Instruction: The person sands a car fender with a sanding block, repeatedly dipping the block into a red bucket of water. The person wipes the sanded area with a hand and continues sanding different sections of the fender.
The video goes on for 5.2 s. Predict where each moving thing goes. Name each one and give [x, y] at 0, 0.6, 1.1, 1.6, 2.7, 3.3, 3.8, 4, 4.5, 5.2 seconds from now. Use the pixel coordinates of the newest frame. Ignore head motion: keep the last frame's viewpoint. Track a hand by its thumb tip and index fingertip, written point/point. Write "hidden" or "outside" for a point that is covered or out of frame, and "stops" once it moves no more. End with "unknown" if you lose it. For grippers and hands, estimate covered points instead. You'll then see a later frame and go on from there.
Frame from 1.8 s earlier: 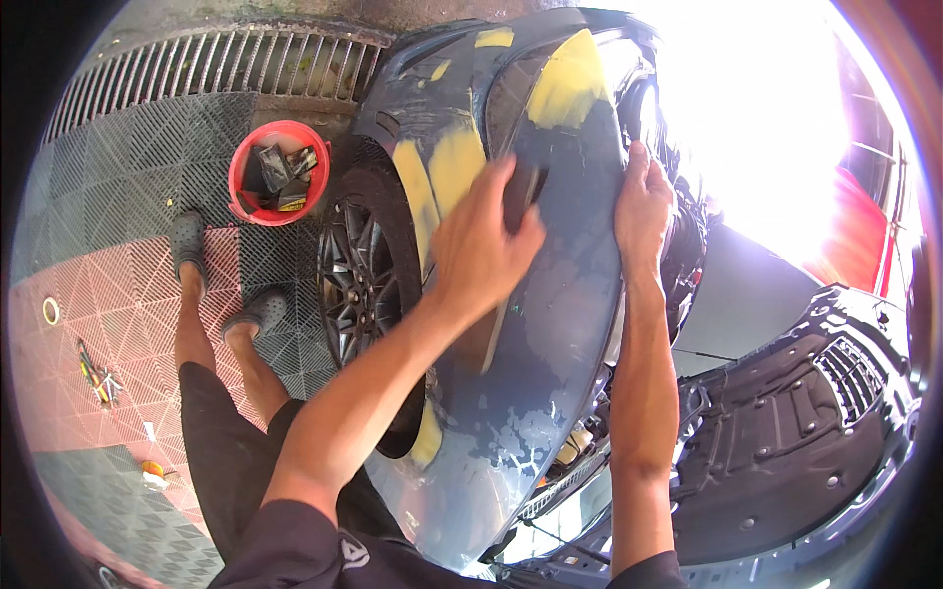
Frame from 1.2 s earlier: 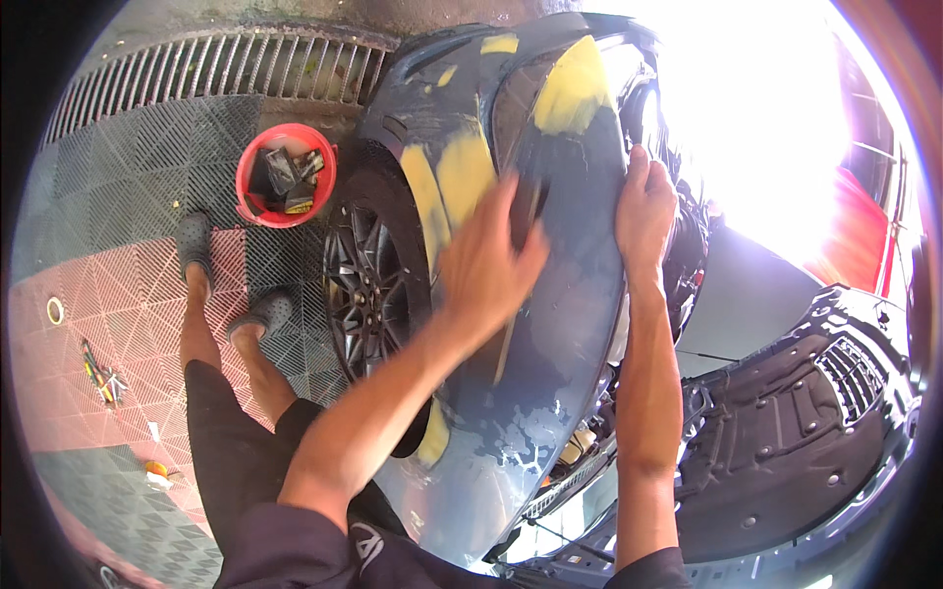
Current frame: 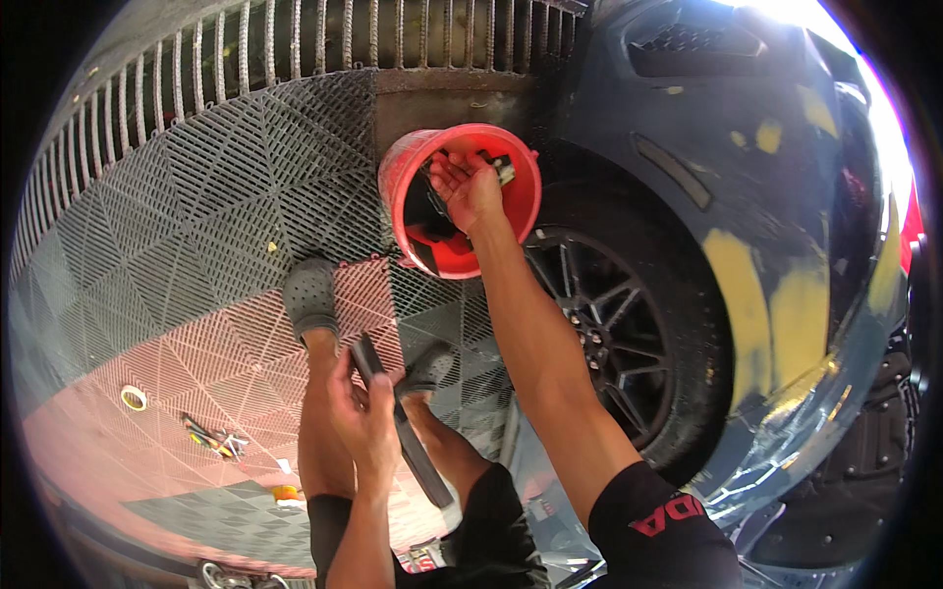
long dark sanding block: [399, 427] [390, 418] [415, 394] [422, 395] [418, 396] [418, 398] [421, 401] [424, 401] [422, 416] [739, 448]
left hand: [379, 372]/[349, 346] [373, 369]/[348, 343] [402, 349]/[376, 324] [412, 352]/[385, 328] [409, 352]/[384, 326] [410, 353]/[386, 328] [413, 356]/[390, 331] [416, 356]/[392, 330] [425, 379]/[396, 345] [779, 427]/[795, 398]
right hand: [474, 148]/[458, 151] [658, 198]/[641, 254] [849, 287]/[885, 248] [803, 370]/[855, 329] [812, 358]/[865, 324] [816, 338]/[872, 302] [735, 446]/[792, 416] [785, 383]/[841, 347] [777, 396]/[835, 363] [806, 441]/[833, 414]

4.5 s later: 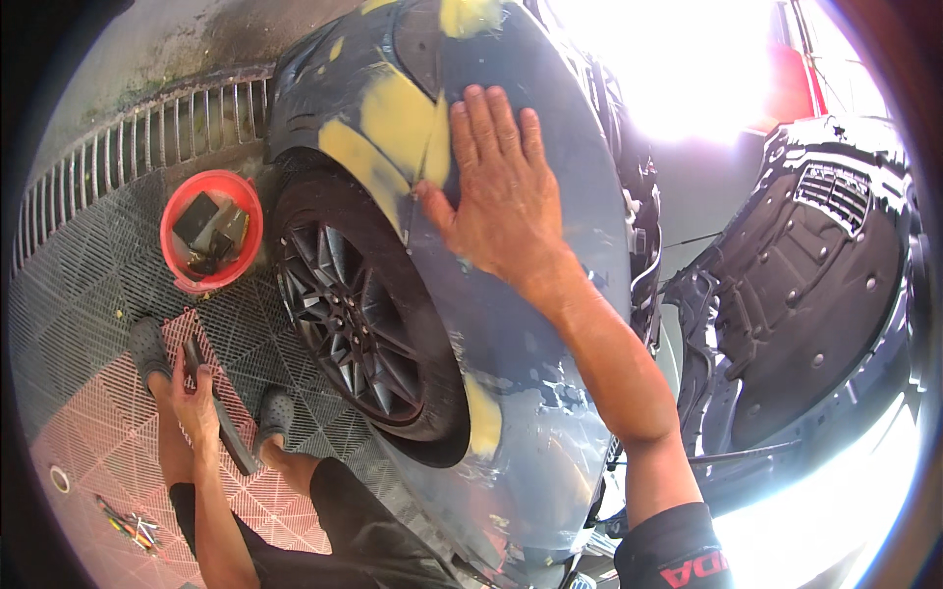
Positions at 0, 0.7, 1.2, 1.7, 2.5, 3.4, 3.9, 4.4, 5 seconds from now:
long dark sanding block: [217, 411] [425, 260] [428, 110] [448, 172] [443, 160] [476, 227] [443, 111] [426, 76] [489, 232]
left hand: [203, 368]/[182, 347] [456, 204]/[421, 158] [471, 85]/[447, 47] [491, 133]/[456, 86] [490, 118]/[451, 80] [518, 158]/[476, 114] [498, 76]/[454, 39] [485, 50]/[451, 21] [524, 177]/[489, 122]
right hand: [426, 183]/[465, 105] [542, 202]/[543, 147] [573, 103]/[554, 73] [578, 105]/[557, 77] [581, 101]/[558, 74] [586, 104]/[562, 78] [583, 92]/[557, 67] unknown

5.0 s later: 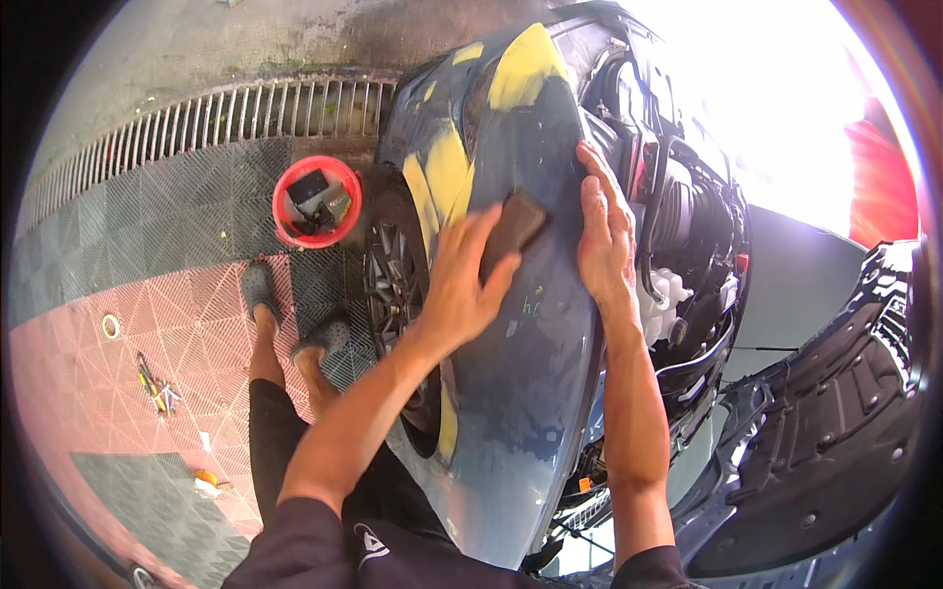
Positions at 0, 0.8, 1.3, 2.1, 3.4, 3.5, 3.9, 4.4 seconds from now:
long dark sanding block: [471, 278] [463, 273] [456, 176] [477, 199] [506, 179] [490, 271] [488, 266] [485, 283]
left hand: [516, 240]/[496, 188] [509, 229]/[488, 181] [505, 159]/[478, 119] [506, 160]/[483, 117] [511, 131]/[477, 104] [503, 195]/[470, 158] [495, 193]/[463, 159] [495, 207]/[465, 169]

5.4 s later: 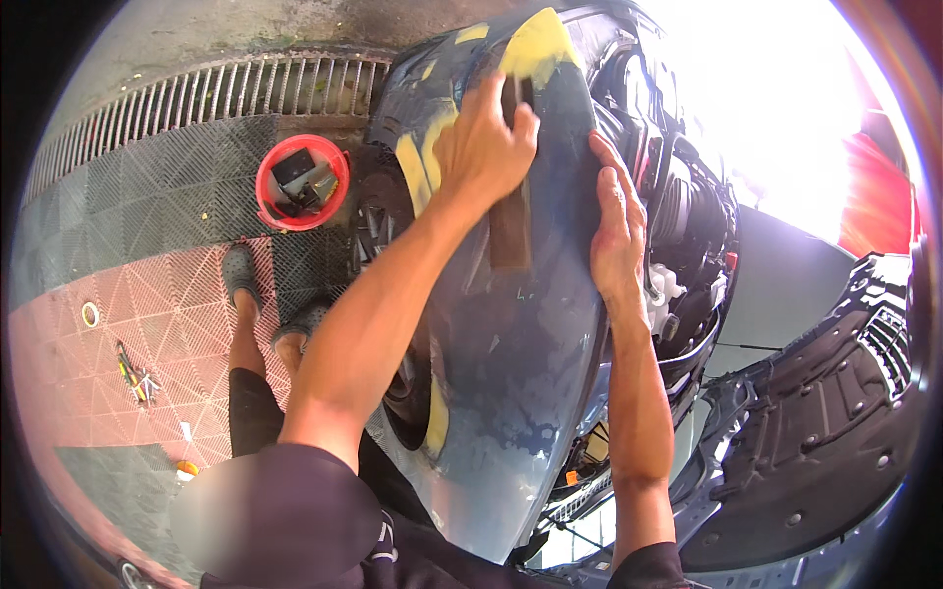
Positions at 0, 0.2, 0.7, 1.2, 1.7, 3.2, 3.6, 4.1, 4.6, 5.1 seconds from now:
long dark sanding block: [511, 172] [490, 281] [504, 187] [496, 148] [501, 219] [506, 181] [533, 164] [526, 173] [510, 257] [511, 281]
left hand: [522, 125]/[493, 96] [515, 199]/[490, 156] [529, 126]/[502, 91] [518, 104]/[499, 69] [531, 175]/[513, 125] [519, 116]/[493, 85] [534, 114]/[500, 87] [531, 120]/[496, 92] [526, 175]/[492, 136] [529, 194]/[499, 151]

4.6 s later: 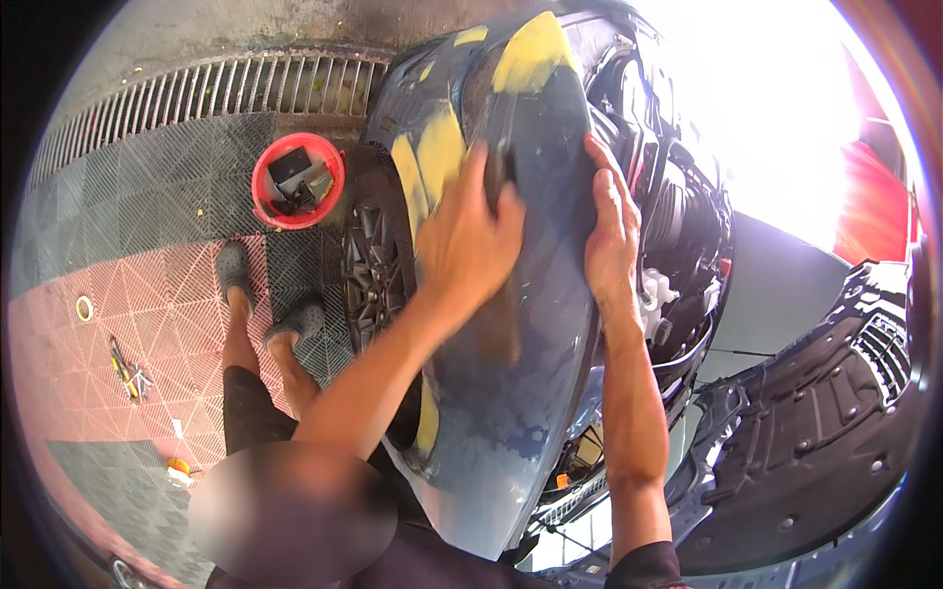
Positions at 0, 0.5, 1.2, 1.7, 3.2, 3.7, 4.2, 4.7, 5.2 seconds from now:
long dark sanding block: [498, 253] [499, 278] [478, 243] [478, 230] [503, 251] [490, 275] [514, 195] [529, 140] [520, 171]
left hand: [515, 170]/[481, 131] [518, 189]/[488, 146] [504, 169]/[484, 127] [503, 160]/[484, 120] [517, 170]/[487, 129] [511, 184]/[479, 144] [524, 139]/[492, 104] [532, 90]/[501, 54] [528, 126]/[494, 95]

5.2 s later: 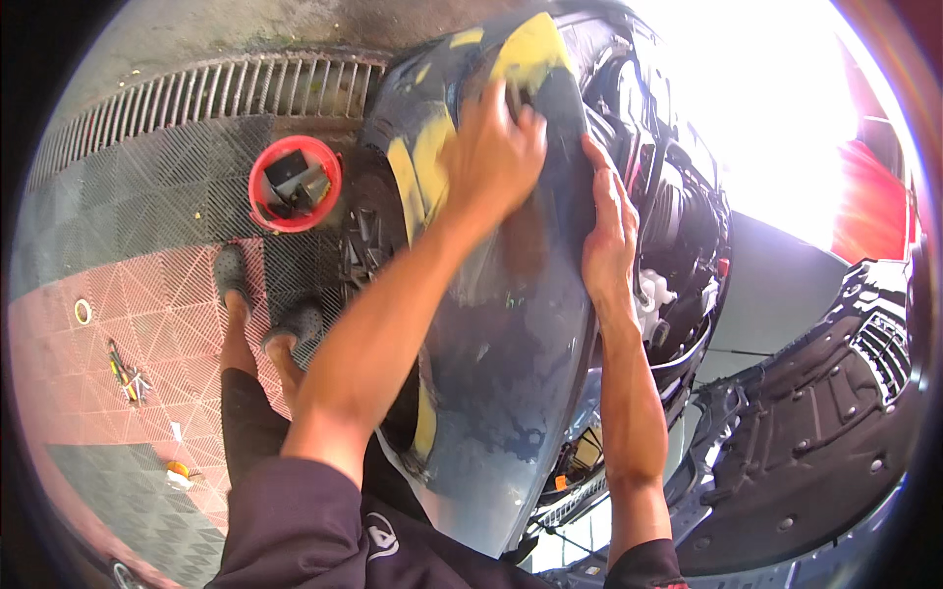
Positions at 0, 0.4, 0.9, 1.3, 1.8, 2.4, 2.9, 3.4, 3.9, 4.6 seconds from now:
long dark sanding block: [520, 178] [524, 148] [346, 332] [225, 332] [209, 312] [202, 301] [223, 309] [226, 309] [234, 319] [230, 311]
left hand: [528, 134]/[495, 102] [540, 111]/[503, 73] [361, 299]/[345, 249] [235, 292]/[227, 267] [209, 276]/[203, 265] [210, 269]/[203, 254] [228, 276]/[222, 262] [229, 273]/[223, 261] [238, 282]/[232, 266] [233, 273]/[227, 257]
right hand: [609, 172]/[589, 145] [604, 166]/[587, 136] [506, 98]/[541, 60] [441, 298]/[469, 252] [295, 192]/[288, 199] [315, 161]/[307, 165] [459, 218]/[482, 212] [482, 118]/[530, 76] [448, 293]/[497, 244] [463, 157]/[512, 104]

